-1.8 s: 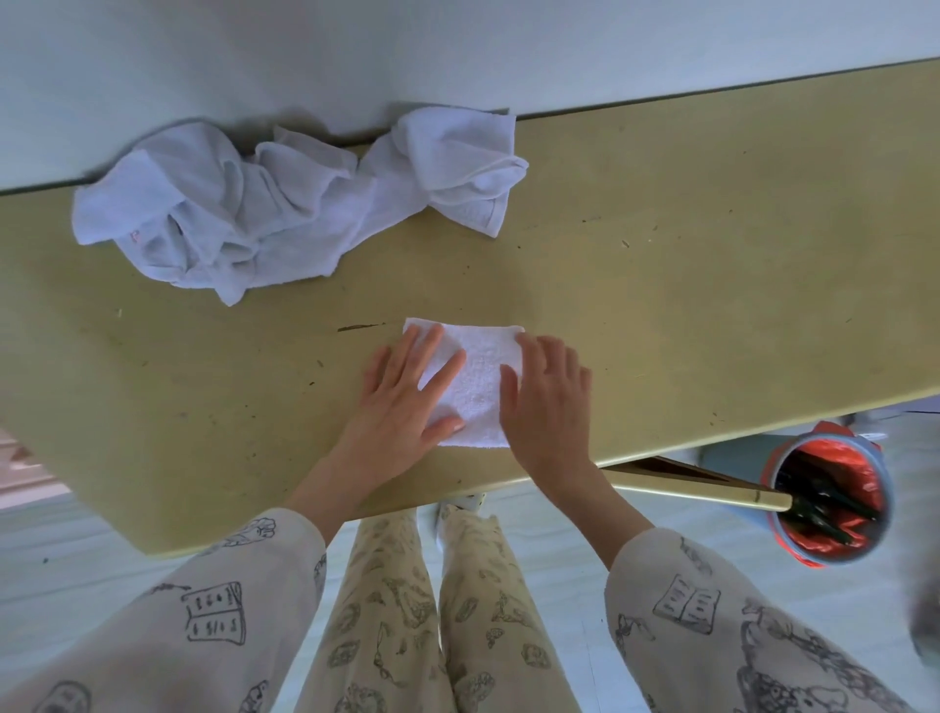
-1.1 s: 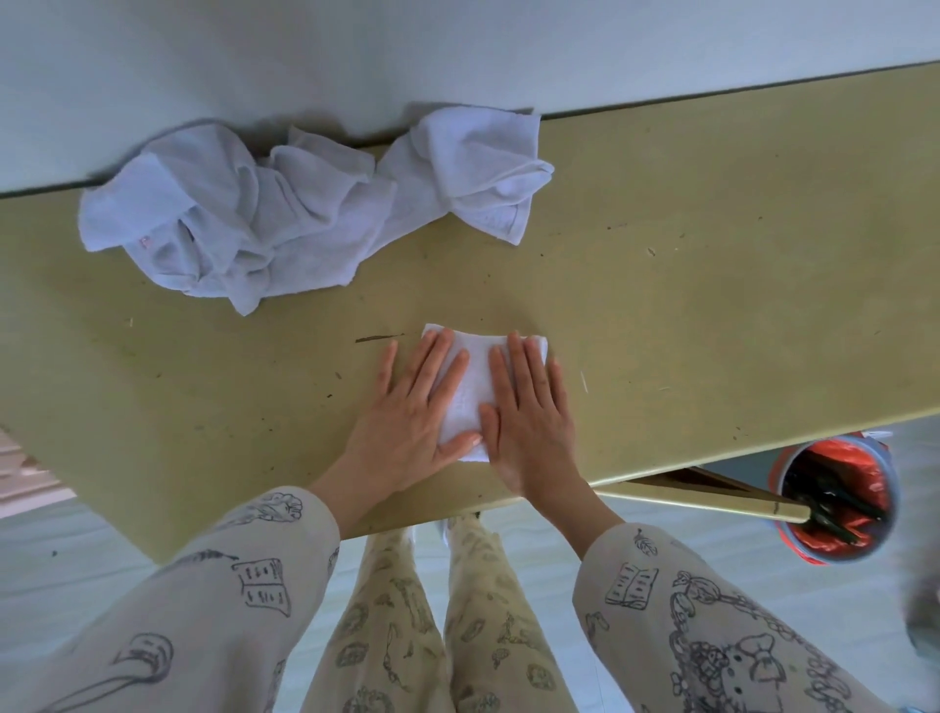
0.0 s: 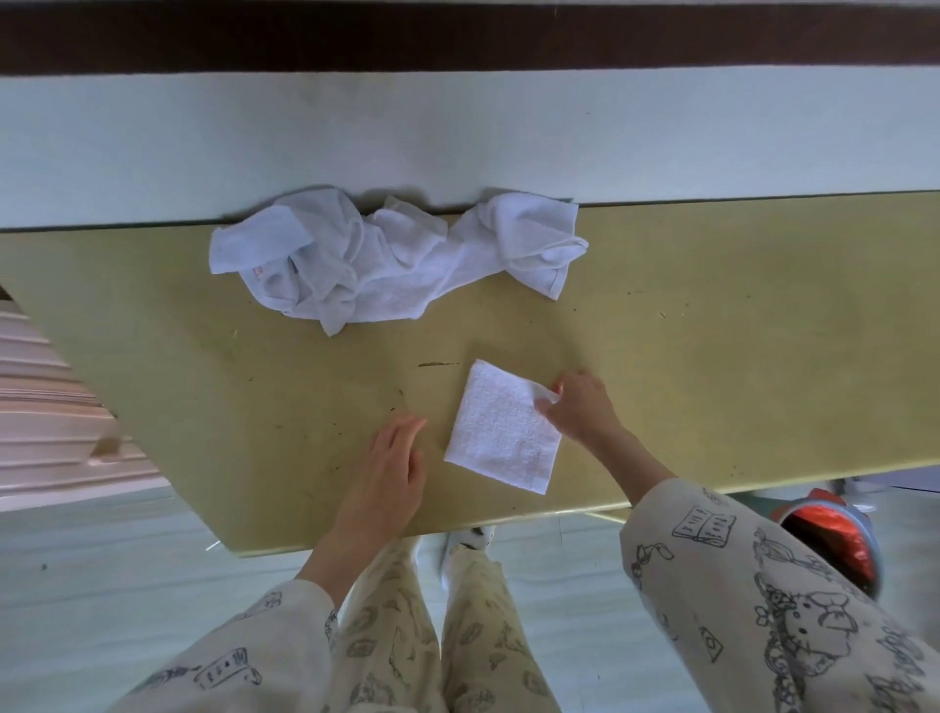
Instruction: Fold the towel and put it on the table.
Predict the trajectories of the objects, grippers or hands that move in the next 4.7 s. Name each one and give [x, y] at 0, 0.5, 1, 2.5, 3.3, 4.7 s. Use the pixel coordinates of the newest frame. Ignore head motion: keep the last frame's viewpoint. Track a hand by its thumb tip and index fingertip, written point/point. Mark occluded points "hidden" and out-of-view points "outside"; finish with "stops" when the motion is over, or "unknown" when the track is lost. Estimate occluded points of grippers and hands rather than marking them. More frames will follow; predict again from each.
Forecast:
white towel: [505, 426] [434, 404] outside hidden hidden hidden
left hand: [413, 445]/[419, 412] [317, 466]/[310, 414] outside unknown
right hand: [540, 395]/[553, 398] [445, 393]/[450, 387] outside unknown

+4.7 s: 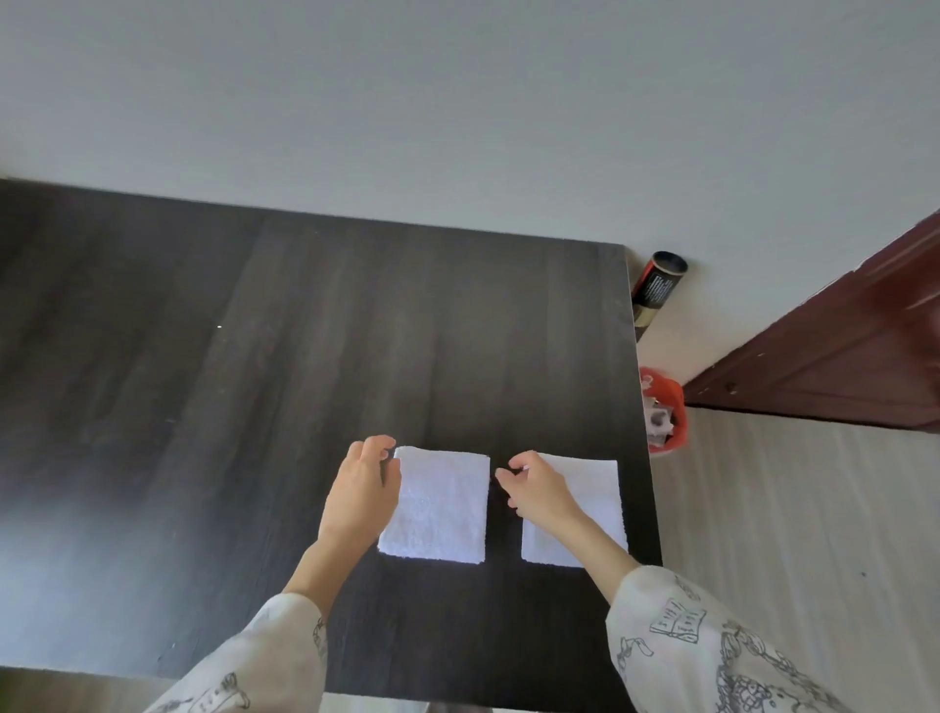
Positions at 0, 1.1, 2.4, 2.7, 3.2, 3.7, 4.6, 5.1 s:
left hand: [390, 455]/[389, 434] outside unknown

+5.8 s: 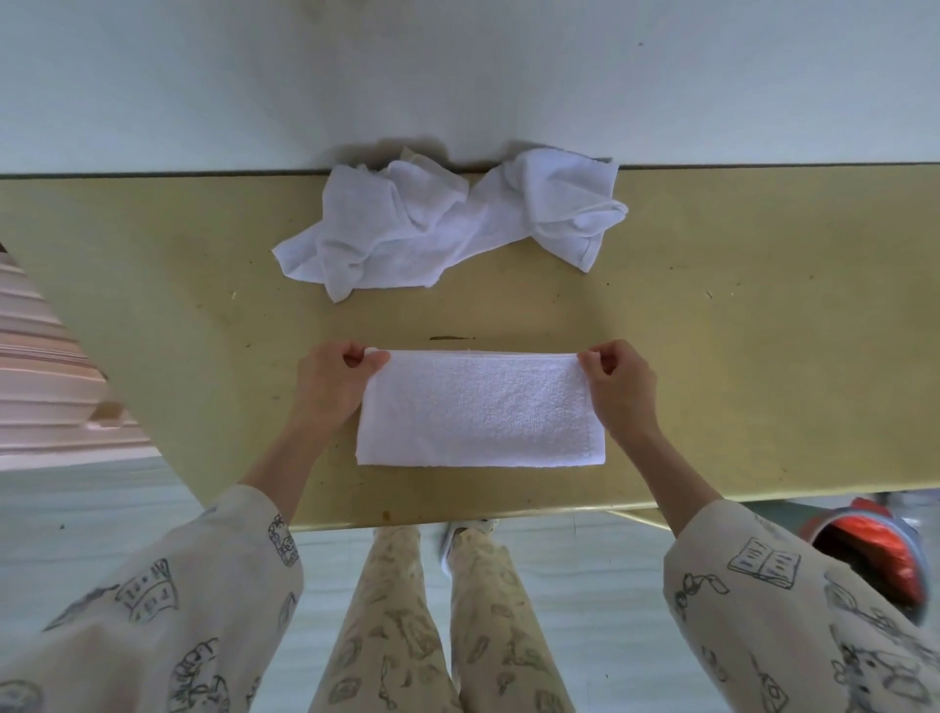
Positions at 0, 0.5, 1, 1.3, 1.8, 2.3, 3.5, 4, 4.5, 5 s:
white towel with red logo: [482, 409] [480, 402] [481, 402] [478, 404] [477, 400] [489, 406] [485, 397] [481, 399] [481, 397] [544, 394]
left hand: [381, 347]/[376, 354] [381, 337]/[373, 367] [451, 404]/[447, 370] [439, 415]/[431, 365] [398, 386]/[396, 352] [471, 349]/[466, 348] [445, 339]/[452, 321] [397, 378]/[367, 377] [382, 349]/[381, 370] [558, 363]/[550, 364]
right hand: [591, 351]/[585, 357] [592, 348]/[587, 357] [508, 398]/[512, 365] [509, 408]/[521, 362] [524, 389]/[532, 350] [517, 344]/[515, 352] [513, 337]/[510, 320] [463, 398]/[481, 354] [461, 396]/[478, 353] [608, 391]/[589, 386]

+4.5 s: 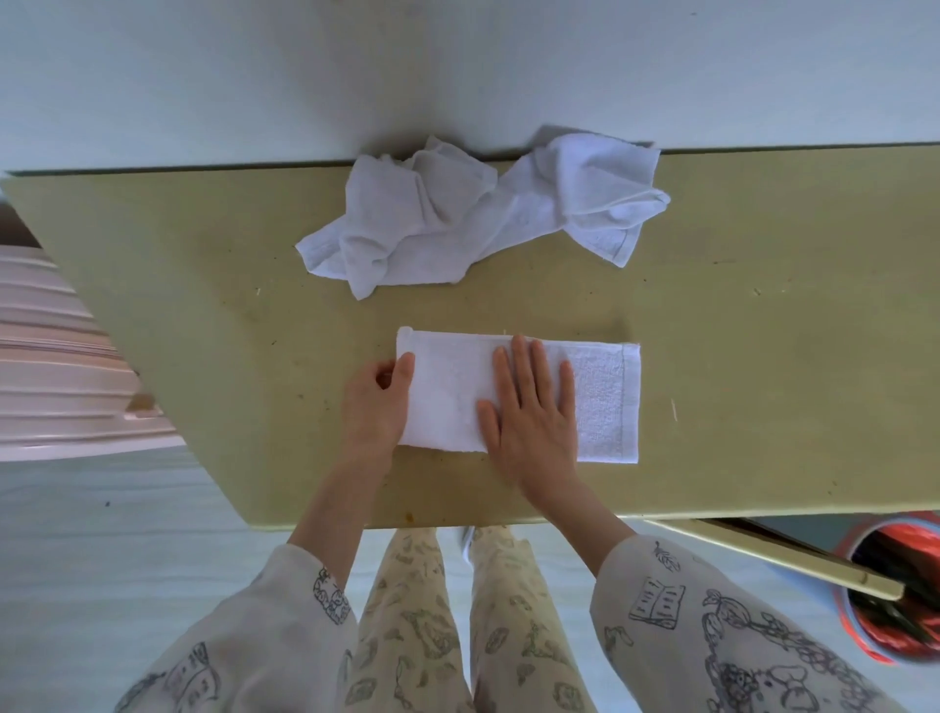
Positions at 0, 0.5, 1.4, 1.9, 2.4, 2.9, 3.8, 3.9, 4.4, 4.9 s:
white towel with red logo: [507, 397] [581, 399] [586, 399] [585, 399] [593, 397] [595, 397] [578, 393] [577, 393] [562, 422] [544, 429]
left hand: [406, 350]/[406, 370] [591, 367]/[582, 367] [564, 408]/[572, 381] [581, 439]/[591, 374] [594, 428]/[592, 375] [592, 433]/[594, 370] [563, 406]/[563, 345] [563, 406]/[562, 347] [506, 421]/[527, 391] [420, 404]/[427, 376]
right hand: [486, 398]/[505, 353] [644, 397]/[623, 391] [641, 387]/[638, 396] [641, 393]/[645, 401] [650, 396]/[649, 398] [658, 367]/[654, 382] [597, 396]/[622, 358] [597, 398]/[622, 359] [598, 383]/[627, 380] [561, 386]/[578, 382]

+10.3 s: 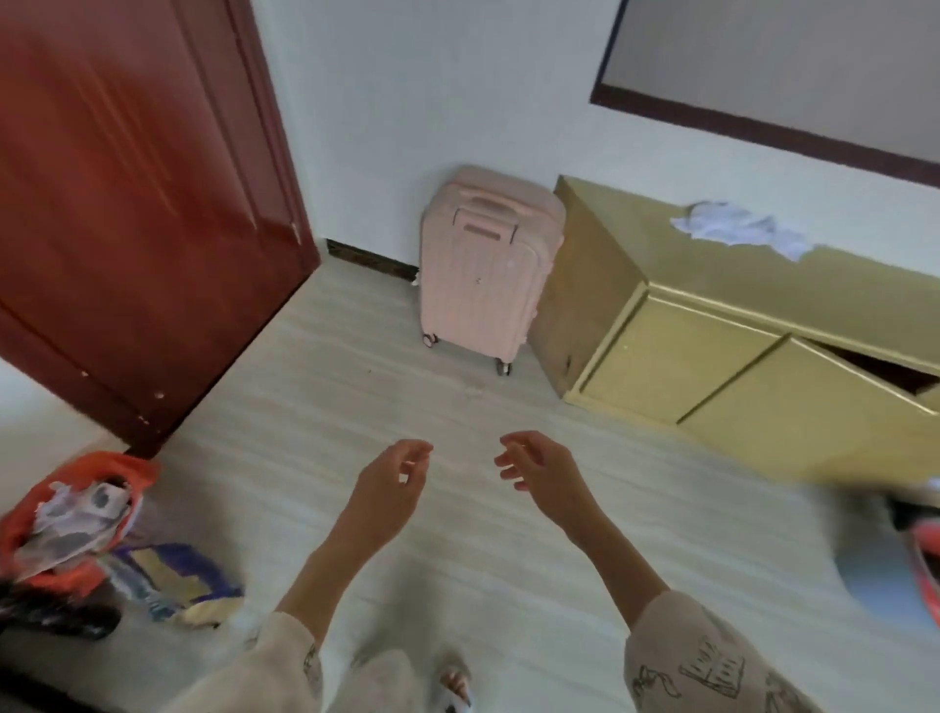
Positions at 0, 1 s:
left hand: [425, 456]/[434, 446] [714, 244]/[711, 250]
right hand: [511, 447]/[500, 445] [792, 256]/[783, 257]

